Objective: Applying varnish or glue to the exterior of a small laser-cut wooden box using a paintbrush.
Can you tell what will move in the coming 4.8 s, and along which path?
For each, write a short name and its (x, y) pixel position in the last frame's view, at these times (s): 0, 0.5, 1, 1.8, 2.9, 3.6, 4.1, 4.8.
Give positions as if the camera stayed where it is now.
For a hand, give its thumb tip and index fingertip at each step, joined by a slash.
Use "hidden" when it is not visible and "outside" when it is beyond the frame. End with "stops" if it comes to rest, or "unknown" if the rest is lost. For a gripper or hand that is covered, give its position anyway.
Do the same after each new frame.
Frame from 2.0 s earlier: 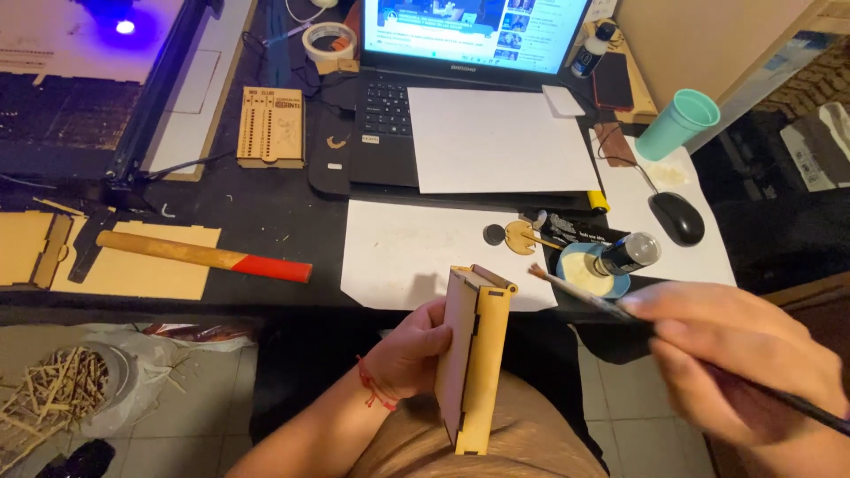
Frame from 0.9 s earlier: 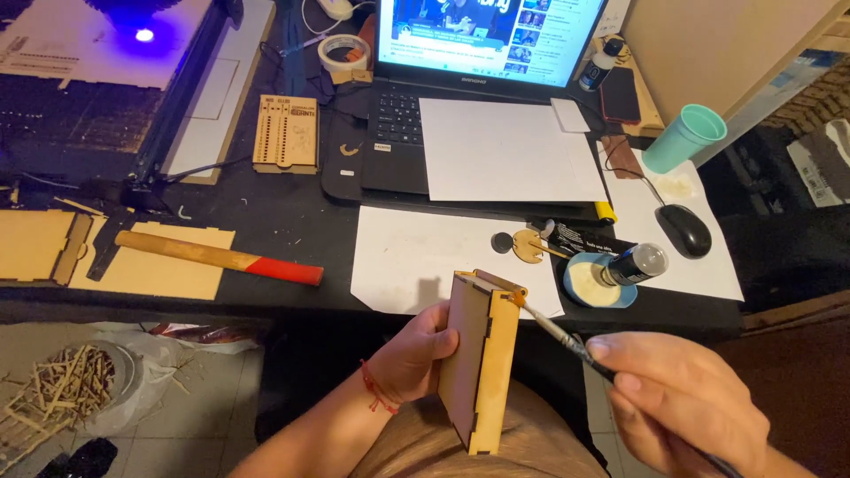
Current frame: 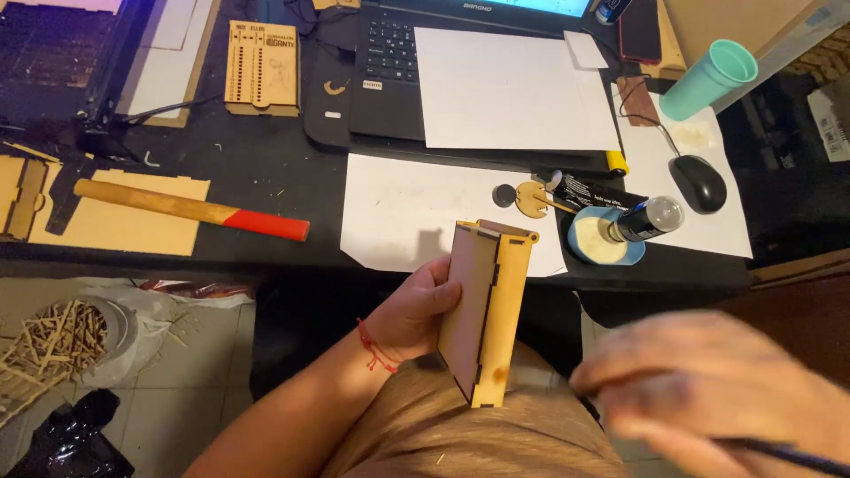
small laser-cut wooden box: (485, 311) (484, 306) (485, 305) (488, 308) (491, 293) (484, 297) stops
black-handled paintbrush: (637, 418) (615, 392) (646, 314) (613, 397) (603, 420) (608, 425) (634, 387) (598, 422)
left hand: (457, 288)/(491, 270) (454, 284)/(489, 264) (457, 281)/(493, 267) (457, 284)/(496, 271) (456, 273)/(492, 253) (452, 274)/(491, 256) (453, 274)/(491, 261) (451, 279)/(483, 262)
right hand: (629, 428)/(607, 420) (622, 434)/(604, 402) (644, 327)/(651, 306) (618, 430)/(610, 411) (593, 448)/(603, 428) (601, 425)/(587, 408) (662, 400)/(653, 397) (593, 436)/(573, 405)

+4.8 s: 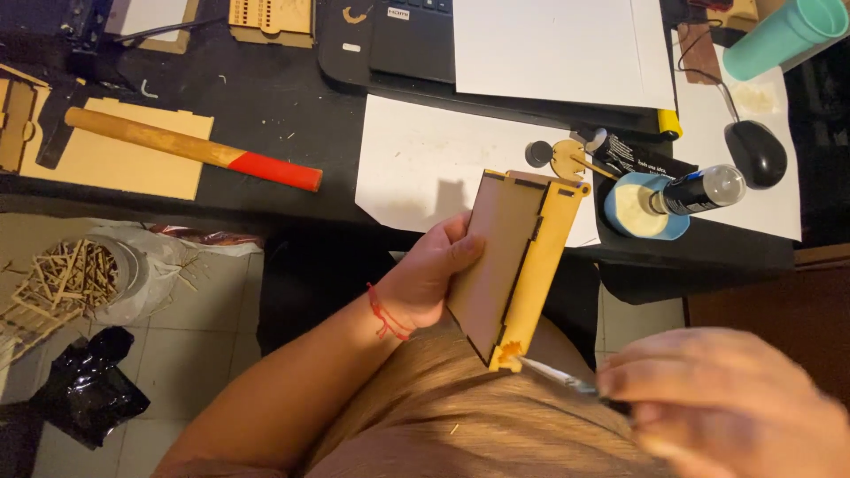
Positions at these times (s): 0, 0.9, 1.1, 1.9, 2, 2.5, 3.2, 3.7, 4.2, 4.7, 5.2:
small laser-cut wooden box: (514, 268) (518, 268) (519, 269) (519, 280) (519, 287) (518, 295) (520, 297) (518, 297) (519, 305) stops
black-handled paintbrush: (635, 410) (677, 293) (677, 325) (704, 353) (722, 326) (734, 342) (788, 350) (717, 358) (699, 365) (707, 374) (770, 320)
left hand: (478, 242)/(510, 226) (484, 242)/(519, 222) (485, 243)/(518, 225) (485, 250)/(524, 231) (485, 255)/(528, 239) (484, 260)/(530, 239) (490, 259)/(531, 239) (488, 260)/(531, 242) (493, 269)/(536, 254) stops
right hand: (627, 424)/(607, 390) (671, 284)/(674, 289) (695, 319)/(702, 331) (730, 365)/(707, 355) (737, 323)/(702, 310) (745, 378)/(746, 344) (840, 365)/(754, 324) (735, 375)/(695, 335) (718, 397)/(679, 348) (709, 404)/(748, 402) (770, 343)/(758, 311)

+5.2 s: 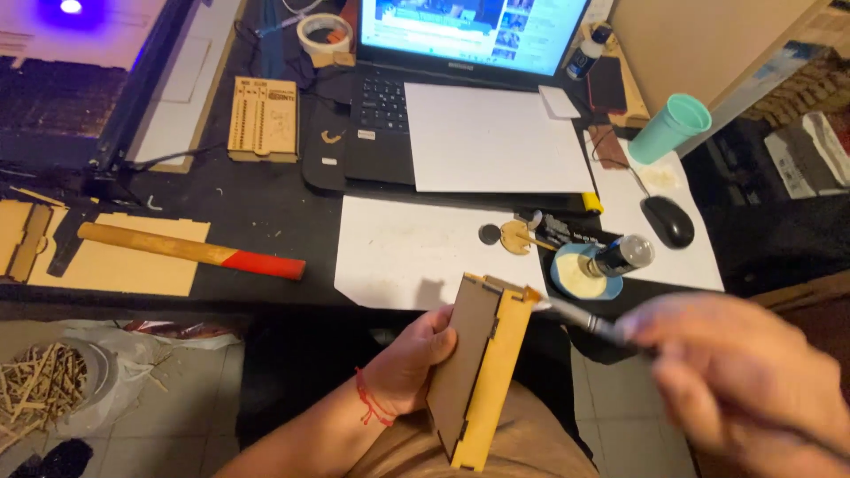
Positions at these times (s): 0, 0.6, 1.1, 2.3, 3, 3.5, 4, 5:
small laser-cut wooden box: (478, 369) (480, 371) (480, 350) (489, 357) (480, 361) (477, 357) (478, 361) (432, 266)
black-handled paintbrush: (657, 356) (651, 386) (618, 404) (602, 430) (632, 347) (600, 466) (589, 472) (689, 389)
left hand: (455, 336)/(493, 318) (453, 337)/(494, 323) (449, 322)/(484, 303) (457, 325)/(491, 307) (451, 333)/(489, 314) (448, 328)/(482, 311) (450, 331)/(484, 315) (404, 284)/(425, 251)
right hand: (661, 374)/(649, 350) (664, 408)/(661, 389) (645, 425)/(609, 393) (624, 449)/(627, 434) (636, 355)/(628, 345) outside/(582, 459) (589, 466)/(575, 457) (714, 394)/(666, 395)

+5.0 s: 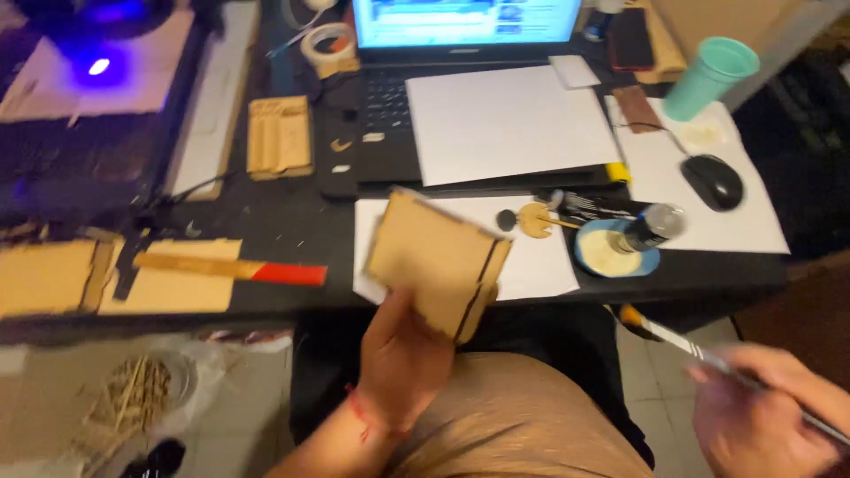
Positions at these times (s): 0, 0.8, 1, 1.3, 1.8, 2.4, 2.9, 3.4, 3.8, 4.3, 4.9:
small laser-cut wooden box: (437, 263) (422, 288) (436, 295) (436, 301) (446, 292) (461, 263) (439, 250) (446, 253) (450, 252) (445, 249) (449, 256)
black-handled paintbrush: (730, 370) (693, 298) (678, 292) (674, 288) (697, 276) (631, 329) (550, 336) (577, 332) (582, 351) (583, 394) (614, 364)
left hand: (410, 283)/(429, 249) (410, 307)/(435, 273) (416, 306)/(444, 280) (422, 307)/(446, 286) (428, 305)/(459, 282) (434, 283)/(458, 259) (409, 279)/(433, 253) (411, 281)/(435, 242) (414, 279)/(442, 247) (408, 277)/(435, 260) (409, 283)/(441, 239)
right hand: (758, 375)/(706, 378) (663, 282)/(661, 278) (649, 278)/(650, 273) (644, 275)/(641, 269) (676, 266)/(668, 272) (641, 355)/(657, 332) (549, 358)/(548, 341) (572, 343)/(570, 335) (589, 375)/(582, 356) (593, 398)/(570, 374) (624, 378)/(623, 354)

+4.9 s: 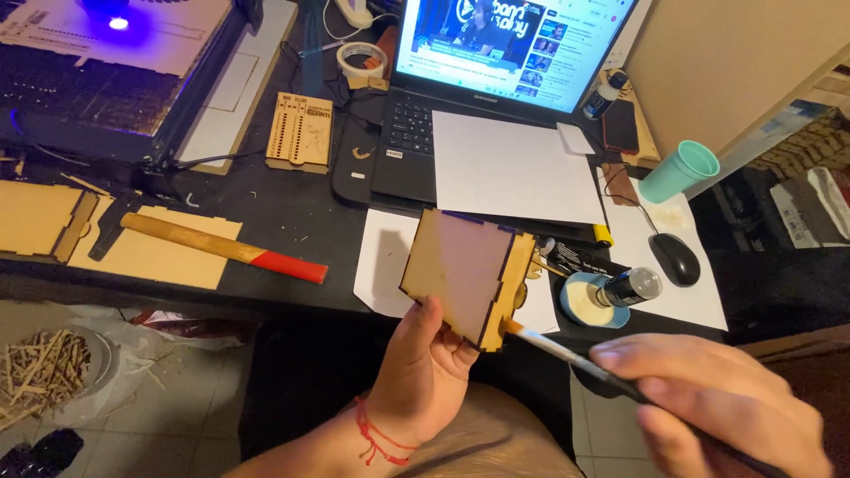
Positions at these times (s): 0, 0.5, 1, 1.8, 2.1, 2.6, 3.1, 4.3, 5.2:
small laser-cut wooden box: (469, 278) (474, 291) (484, 306) (477, 311) (471, 306) (464, 298) (462, 292) (473, 285) (421, 304)
black-handled paintbrush: (635, 394) (661, 355) (714, 350) (679, 339) (590, 442) (595, 426) (597, 423) (629, 402) (701, 371)
left hand: (432, 296)/(459, 262) (436, 307)/(473, 276) (442, 317)/(491, 285) (436, 321)/(479, 291) (435, 320)/(480, 292) (429, 314)/(466, 283) (427, 313)/(454, 275) (441, 309)/(458, 275) (385, 300)/(410, 285)
right hand: (644, 407)/(643, 387) (666, 371)/(665, 355) (755, 351)/(727, 344) (684, 357)/(677, 337) (598, 444)/(577, 415) (598, 446)/(599, 419) (604, 412)/(618, 429) (669, 411)/(630, 397) (672, 350)/(673, 348)

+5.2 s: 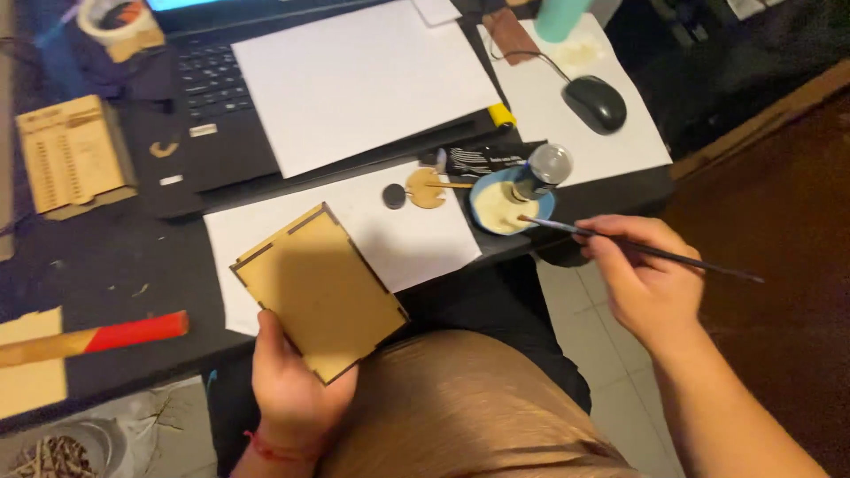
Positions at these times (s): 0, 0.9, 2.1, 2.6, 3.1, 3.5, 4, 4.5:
small laser-cut wooden box: (319, 292) (351, 298) (352, 305) (400, 276) (395, 292) (378, 286) (382, 288) (371, 284)
black-handled paintbrush: (630, 247) (577, 227) (584, 207) (595, 260) (490, 295) (463, 324) (448, 317) (402, 364)
left hand: (268, 313)/(300, 276) (305, 312)/(341, 289) (305, 319)/(342, 296) (397, 336)/(388, 260) (387, 357)/(386, 259) (399, 360)/(372, 270) (403, 359)/(374, 271) (406, 338)/(366, 283)
right hand: (594, 235)/(595, 231) (555, 221)/(556, 222) (592, 194)/(589, 206) (620, 247)/(633, 259) (488, 309)/(491, 294) (465, 335)/(466, 323) (449, 323)/(453, 315) (410, 379)/(400, 366)

